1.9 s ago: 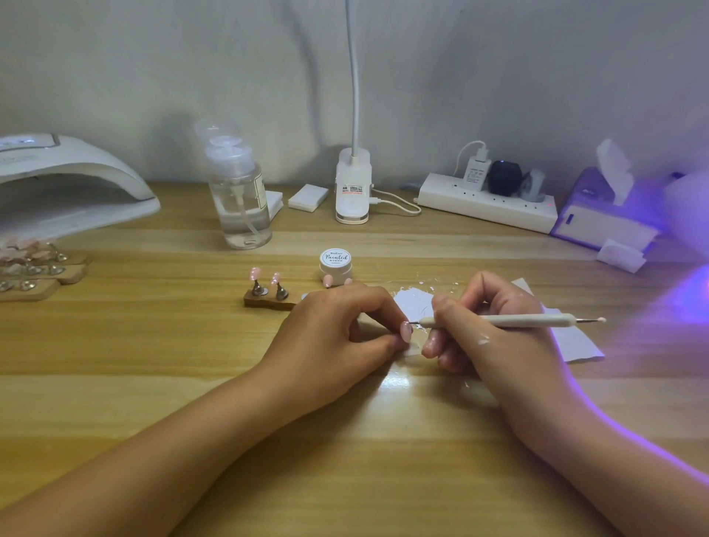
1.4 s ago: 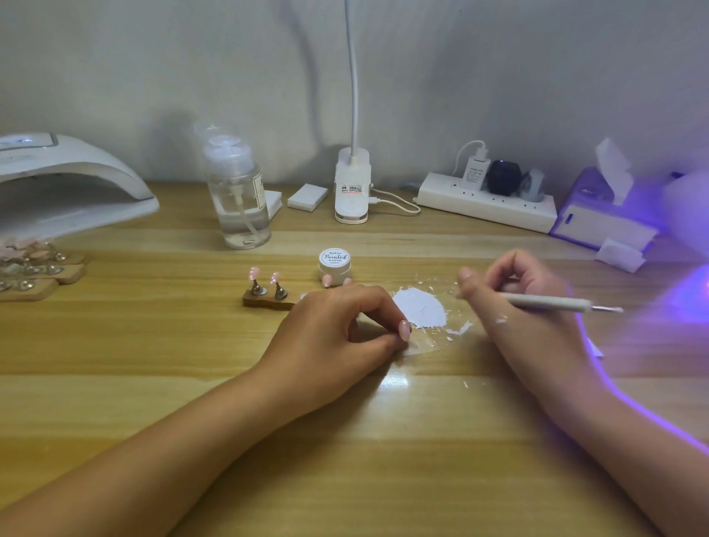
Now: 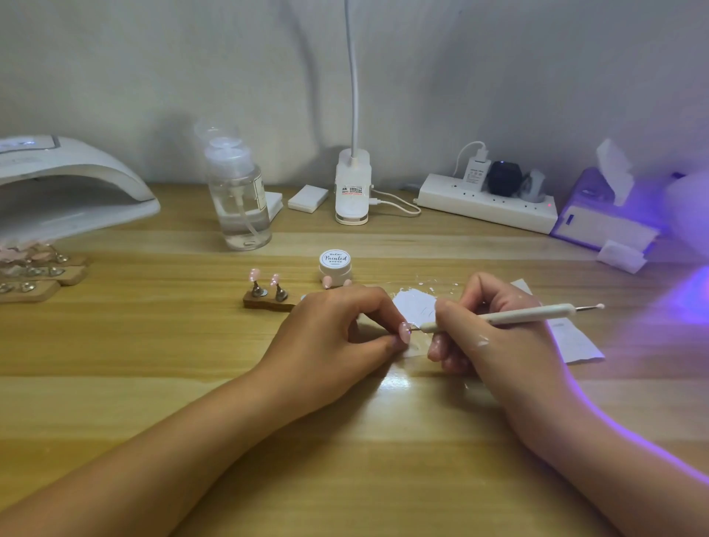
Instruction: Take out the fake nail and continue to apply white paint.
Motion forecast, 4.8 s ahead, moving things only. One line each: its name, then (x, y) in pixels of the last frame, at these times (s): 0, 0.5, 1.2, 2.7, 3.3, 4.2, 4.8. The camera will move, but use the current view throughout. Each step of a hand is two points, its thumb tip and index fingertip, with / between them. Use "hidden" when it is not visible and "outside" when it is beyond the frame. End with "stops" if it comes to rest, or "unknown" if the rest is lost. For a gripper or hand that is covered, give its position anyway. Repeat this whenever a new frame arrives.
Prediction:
white double-ended dotting tool: (506, 318) (506, 318) (509, 316) (508, 308) (530, 308) (510, 323) (514, 321)
right hand: (432, 308)/(462, 327) (432, 307)/(461, 327) (436, 305)/(464, 324) (440, 291)/(467, 311) (446, 281)/(483, 307) (432, 316)/(458, 331) (437, 308)/(465, 324)

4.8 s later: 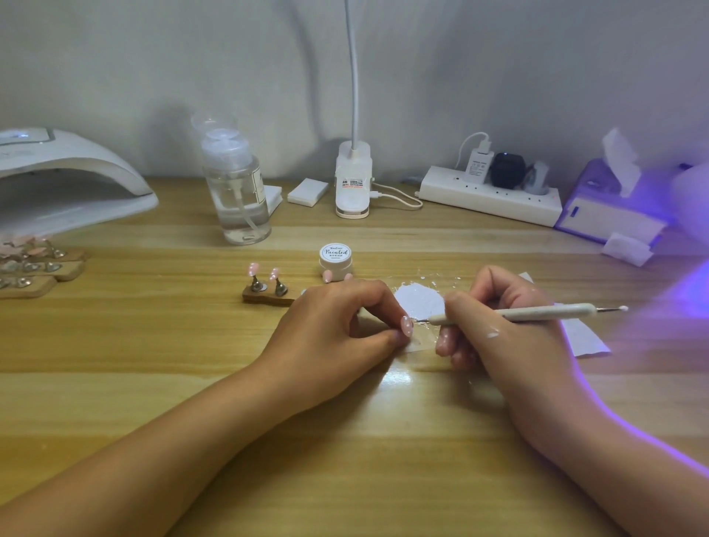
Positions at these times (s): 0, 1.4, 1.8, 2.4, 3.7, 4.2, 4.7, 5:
white double-ended dotting tool: (518, 314) (494, 269) (492, 244) (512, 293) (520, 315) (519, 315) (512, 316) (512, 316)
right hand: (439, 302)/(469, 319) (507, 239)/(487, 223) (507, 242)/(498, 234) (456, 266)/(474, 283) (429, 308)/(471, 323) (431, 311)/(468, 325) (436, 320)/(459, 327) (431, 315)/(457, 325)

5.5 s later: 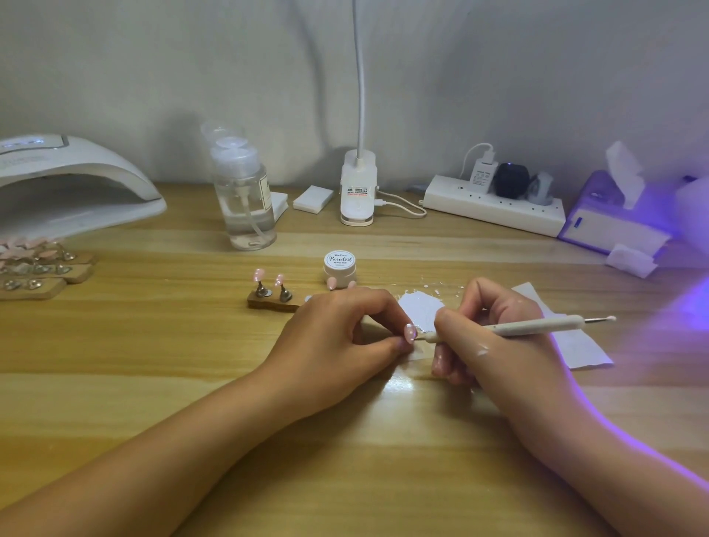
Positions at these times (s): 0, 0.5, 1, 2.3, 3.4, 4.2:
white double-ended dotting tool: (513, 329) (514, 329) (513, 329) (522, 325) (507, 306) (520, 324)
right hand: (429, 325)/(460, 337) (436, 328)/(459, 337) (438, 330)/(459, 337) (442, 306)/(472, 325) (458, 295)/(479, 312) (440, 322)/(471, 337)

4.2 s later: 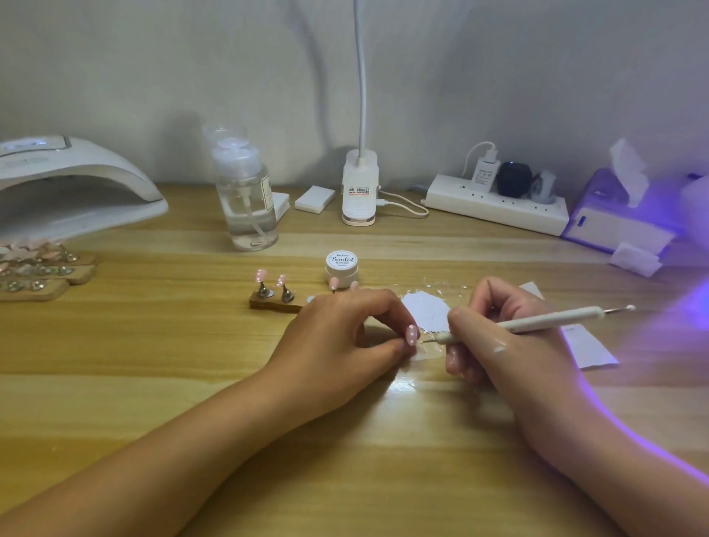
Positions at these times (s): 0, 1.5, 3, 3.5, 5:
white double-ended dotting tool: (525, 324) (546, 316) (521, 311) (526, 311) (510, 309)
pink fake nail on metal stand: (412, 335) (301, 268) hidden hidden (306, 284)
pink fake nail on metal stand: (333, 283) (333, 283) (333, 287) (374, 294) (404, 320)
left hand: (409, 343)/(416, 342) (312, 278)/(305, 273) (346, 299)/(335, 290) (378, 299)/(369, 296) (405, 330)/(406, 334)
right hand: (444, 323)/(475, 338) (467, 275)/(480, 302) (455, 272)/(463, 288) (480, 303)/(495, 307) (455, 274)/(478, 301)

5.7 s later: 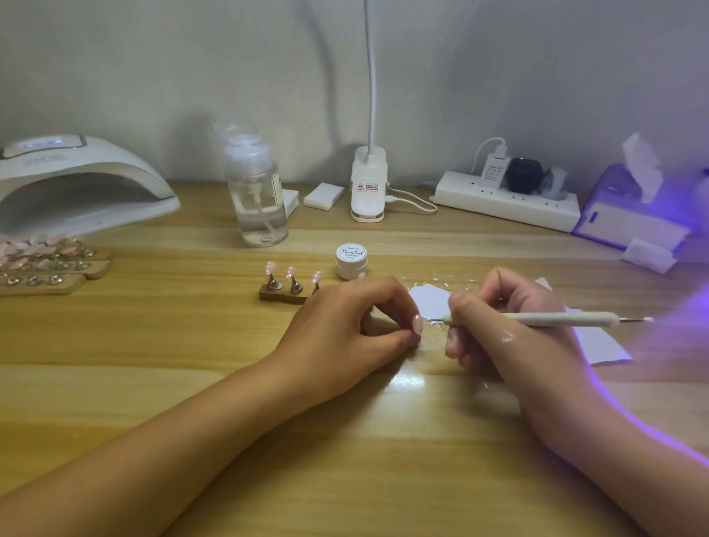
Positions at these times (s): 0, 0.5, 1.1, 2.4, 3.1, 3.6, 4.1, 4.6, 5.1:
white double-ended dotting tool: (536, 319) (525, 324) (525, 323) (508, 310) (529, 321) (523, 324) (532, 321) (522, 310) (522, 311)
right hand: (446, 301)/(476, 323) (440, 300)/(470, 322) (439, 297)/(467, 321) (455, 287)/(476, 306) (453, 297)/(481, 318) (444, 301)/(474, 322) (454, 284)/(487, 312) (455, 287)/(481, 303) (457, 285)/(481, 303)

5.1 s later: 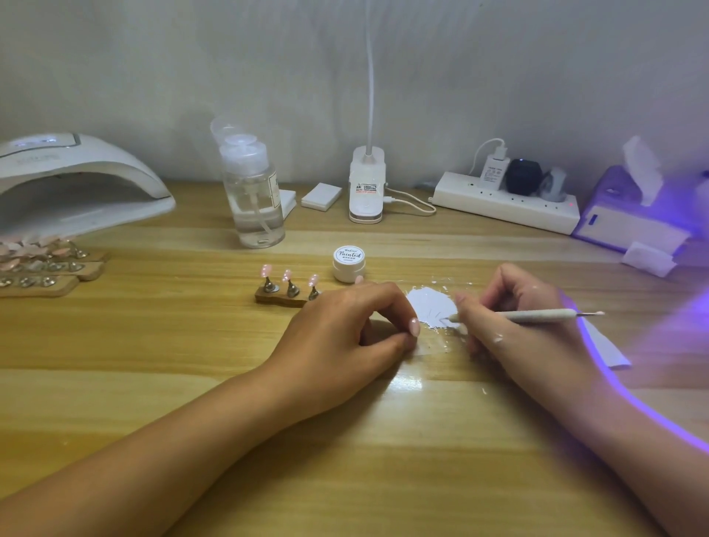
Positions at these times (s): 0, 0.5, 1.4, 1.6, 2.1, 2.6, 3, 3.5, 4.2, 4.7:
white double-ended dotting tool: (521, 317) (523, 329) (522, 329) (525, 329) (523, 315) (516, 320) (555, 309) (529, 331) stops
right hand: (456, 289)/(480, 308) (451, 308)/(480, 331) (450, 306)/(477, 328) (454, 304)/(483, 328) (458, 293)/(483, 308) (450, 295)/(476, 312) (481, 260)/(510, 287) (449, 316)/(477, 329) stops

